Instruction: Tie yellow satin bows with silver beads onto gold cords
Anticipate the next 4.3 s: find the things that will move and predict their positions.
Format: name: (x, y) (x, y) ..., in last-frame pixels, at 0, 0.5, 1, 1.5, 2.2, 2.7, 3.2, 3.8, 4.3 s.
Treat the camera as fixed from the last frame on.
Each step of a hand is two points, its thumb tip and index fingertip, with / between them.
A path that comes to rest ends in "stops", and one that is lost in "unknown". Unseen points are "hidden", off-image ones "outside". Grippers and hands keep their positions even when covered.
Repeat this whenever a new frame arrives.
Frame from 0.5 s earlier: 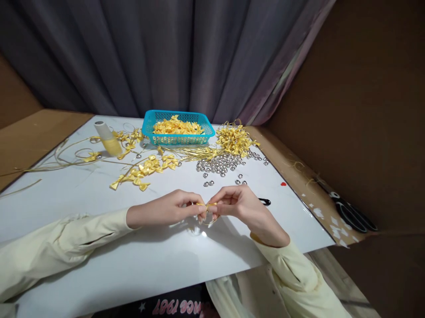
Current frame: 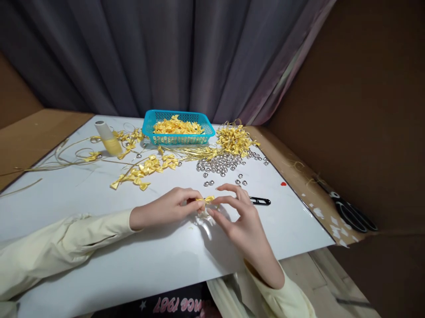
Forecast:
needle with thin white thread: hidden hidden hidden hidden (231, 213) (225, 216) (233, 207) (225, 201) (211, 200)
left hand: (205, 203)/(202, 214) (207, 204)/(203, 215) (204, 203)/(200, 215) (204, 206)/(202, 218) (201, 200)/(199, 212) (202, 202)/(201, 213) (202, 202)/(199, 215) (203, 206)/(199, 218) (203, 212)/(198, 223)
right hand: (211, 207)/(211, 205) (205, 208)/(208, 208) (211, 208)/(213, 209) (208, 210)/(209, 214) (233, 214)/(234, 209) (233, 222)/(229, 219) (237, 210)/(236, 212) (234, 201)/(226, 204) (216, 195)/(211, 203)

